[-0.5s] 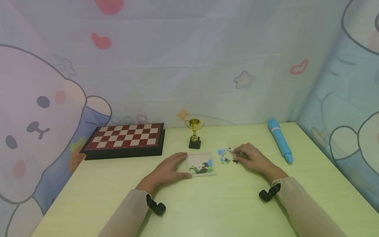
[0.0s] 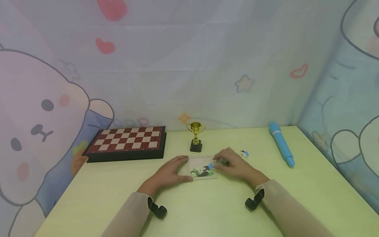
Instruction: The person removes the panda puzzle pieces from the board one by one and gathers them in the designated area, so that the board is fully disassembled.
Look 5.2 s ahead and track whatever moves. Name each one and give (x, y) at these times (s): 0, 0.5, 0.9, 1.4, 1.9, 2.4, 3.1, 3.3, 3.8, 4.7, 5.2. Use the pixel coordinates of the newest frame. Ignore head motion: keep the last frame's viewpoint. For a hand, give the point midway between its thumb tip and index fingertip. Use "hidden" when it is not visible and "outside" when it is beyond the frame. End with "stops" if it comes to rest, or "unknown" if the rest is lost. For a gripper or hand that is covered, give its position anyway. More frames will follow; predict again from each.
blue sky panda puzzle piece: (209, 167) (209, 166) (209, 167) (209, 166) (210, 165) (211, 163) (228, 159) (240, 158) (250, 159) (248, 162) (248, 162)
right hand: (212, 160) (205, 164) (205, 163) (206, 162) (205, 164) (205, 161) (223, 157) (232, 156) (243, 157) stops

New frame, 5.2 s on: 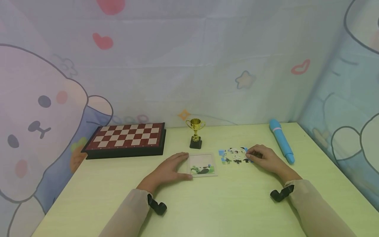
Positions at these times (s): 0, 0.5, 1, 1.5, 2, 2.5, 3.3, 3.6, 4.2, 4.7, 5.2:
green leafy corner puzzle piece: (195, 170) (195, 170) (195, 170) (195, 170) (194, 170) (194, 170) (194, 169) (194, 170) (195, 168) (196, 166) (204, 162)
right hand: (242, 153) (242, 152) (233, 153) (202, 162) (193, 165) (193, 165) (193, 164) (193, 164) (192, 164) (193, 160) (201, 155)

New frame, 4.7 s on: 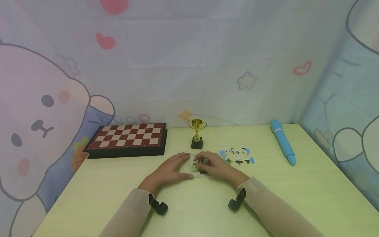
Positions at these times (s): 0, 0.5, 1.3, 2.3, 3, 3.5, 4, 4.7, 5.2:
green leafy corner puzzle piece: (197, 166) (205, 162) (228, 167) (229, 170) hidden hidden hidden hidden hidden
right hand: (194, 160) (202, 156) (224, 162) (224, 166) (204, 164) (199, 167) stops

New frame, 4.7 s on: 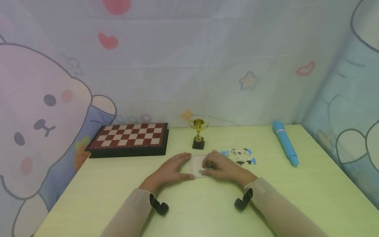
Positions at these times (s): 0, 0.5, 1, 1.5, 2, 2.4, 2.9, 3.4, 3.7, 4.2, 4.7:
dark panda body puzzle piece: (204, 171) (204, 169) (204, 169) (204, 167) (208, 164) (228, 163) (242, 170) stops
right hand: (201, 167) (200, 165) (200, 164) (200, 162) (204, 159) (222, 160) (237, 166) stops

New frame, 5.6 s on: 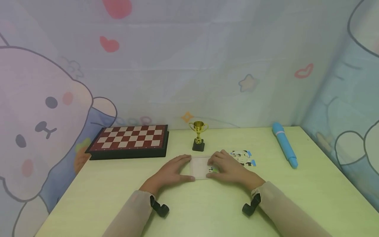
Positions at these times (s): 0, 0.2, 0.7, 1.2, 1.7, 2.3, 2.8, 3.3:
green and white corner puzzle piece: (213, 170) (213, 171) (213, 170) (212, 170) (213, 170) (213, 169) (213, 169) (218, 163)
right hand: (205, 167) (207, 169) (206, 169) (207, 168) (206, 170) (208, 168) (208, 165) (213, 161)

